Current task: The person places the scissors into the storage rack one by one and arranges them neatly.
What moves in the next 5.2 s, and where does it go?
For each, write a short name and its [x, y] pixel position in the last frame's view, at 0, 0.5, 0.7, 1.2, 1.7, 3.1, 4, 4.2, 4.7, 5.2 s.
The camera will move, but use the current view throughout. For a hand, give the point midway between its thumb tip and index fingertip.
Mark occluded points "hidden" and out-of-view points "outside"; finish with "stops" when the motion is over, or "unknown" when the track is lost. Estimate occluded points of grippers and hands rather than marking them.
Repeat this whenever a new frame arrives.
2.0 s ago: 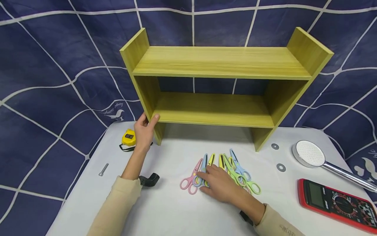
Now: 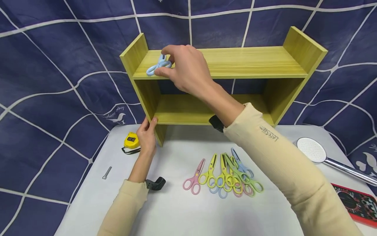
pink craft scissors: [196, 177] [196, 177] [196, 177] [196, 177] [195, 176] [194, 107] [188, 64] stops
right hand: [156, 62] [156, 64] [155, 64] [176, 167] [186, 190] [188, 121] [188, 56] [186, 58] [202, 104] [202, 176]

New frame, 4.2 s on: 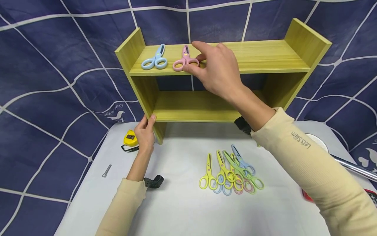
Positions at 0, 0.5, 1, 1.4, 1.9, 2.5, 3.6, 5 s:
yellow craft scissors: [209, 174] [209, 174] [209, 174] [208, 173] [208, 173] [205, 147] [217, 60] [216, 58]
right hand: [184, 53] [200, 101] [201, 174] [205, 184] [204, 185] [202, 162] [222, 51] [225, 178]

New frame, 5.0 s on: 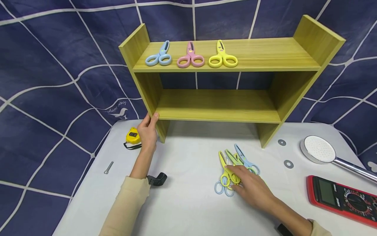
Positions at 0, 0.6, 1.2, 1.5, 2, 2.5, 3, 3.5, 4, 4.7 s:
yellow craft scissors: [226, 170] [228, 173] [229, 170] [231, 157] [256, 101] [260, 71] [251, 55] stops
light green craft scissors: [234, 161] [234, 161] [234, 161] [234, 161] [234, 161] [234, 161] [234, 161] [234, 161] [234, 161] [242, 162]
right hand: [228, 179] [227, 186] [226, 188] [226, 175] [253, 120] [270, 72] [260, 49] [278, 76] [246, 158] [244, 174]

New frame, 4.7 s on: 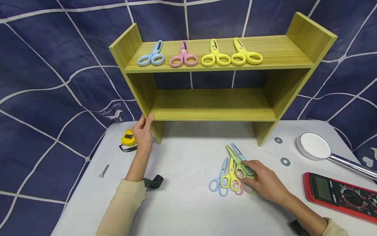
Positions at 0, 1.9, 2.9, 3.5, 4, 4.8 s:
light green craft scissors: [237, 162] hidden [278, 52] stops

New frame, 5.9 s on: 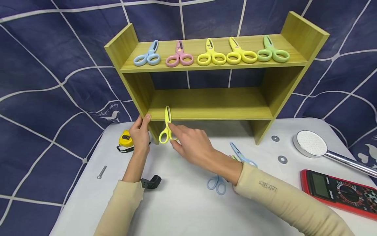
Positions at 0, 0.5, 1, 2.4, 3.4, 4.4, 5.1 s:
yellow craft scissors: [168, 127] [166, 109] stops
light blue craft scissors: [217, 181] [217, 181] [217, 181] [220, 178] [206, 162] [191, 118] [185, 106]
right hand: [167, 133] [161, 113] [163, 112] [215, 191] [203, 177] [193, 122] [184, 108]

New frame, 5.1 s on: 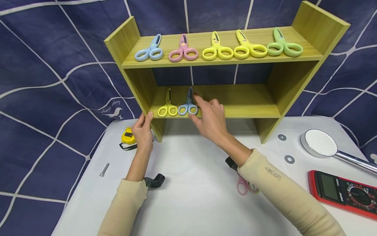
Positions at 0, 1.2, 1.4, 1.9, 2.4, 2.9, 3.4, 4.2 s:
pink craft scissors: [242, 182] [242, 182] [242, 182] [242, 175] [242, 178] [237, 177] [233, 138] [210, 115]
right hand: [188, 106] [231, 167] [239, 182] [247, 187] [243, 192] [235, 191] [232, 153] [212, 116]

